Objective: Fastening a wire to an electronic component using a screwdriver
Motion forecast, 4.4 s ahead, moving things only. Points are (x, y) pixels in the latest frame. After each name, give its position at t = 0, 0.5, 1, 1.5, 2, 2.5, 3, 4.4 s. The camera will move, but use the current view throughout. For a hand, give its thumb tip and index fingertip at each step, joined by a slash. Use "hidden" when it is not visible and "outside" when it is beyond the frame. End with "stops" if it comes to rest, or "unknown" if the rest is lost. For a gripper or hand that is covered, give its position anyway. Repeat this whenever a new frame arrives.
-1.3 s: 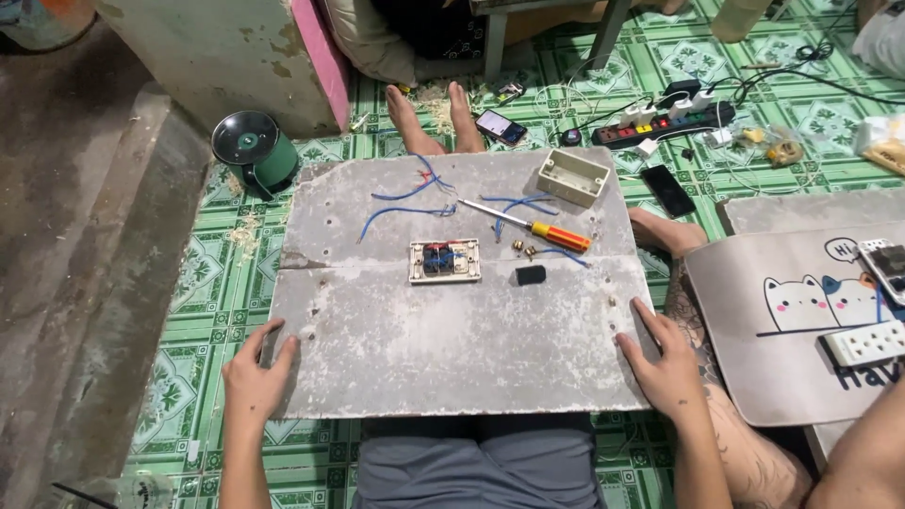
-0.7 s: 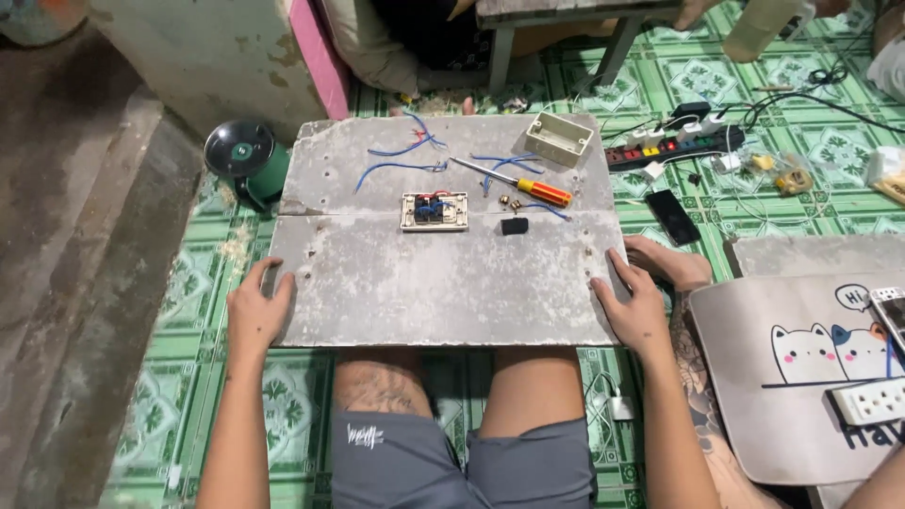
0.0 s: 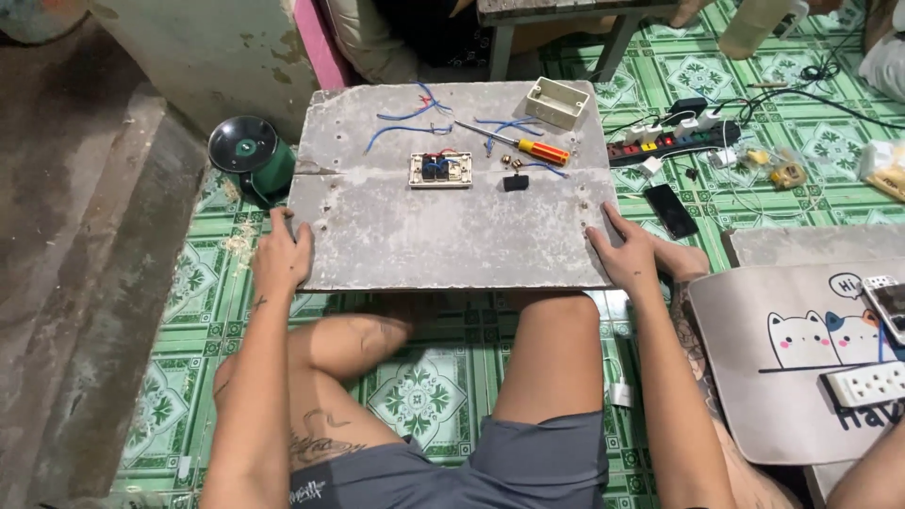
worn gray work board: (451, 184) (455, 186) (456, 184) (447, 178) (448, 172) (460, 179) (457, 183) (442, 243)
left hand: (307, 224)/(293, 217) (305, 226)/(289, 218) (300, 217)/(282, 212) (295, 213)/(283, 215) (292, 218)/(277, 215) (301, 228)/(288, 226) (294, 229)/(285, 225) (276, 302)/(262, 292)
right hand: (586, 230)/(604, 203) (586, 229)/(604, 201) (585, 229)/(603, 194) (581, 231)/(600, 192) (576, 226)/(601, 190) (593, 229)/(613, 203) (594, 236)/(613, 209) (586, 306)/(607, 274)

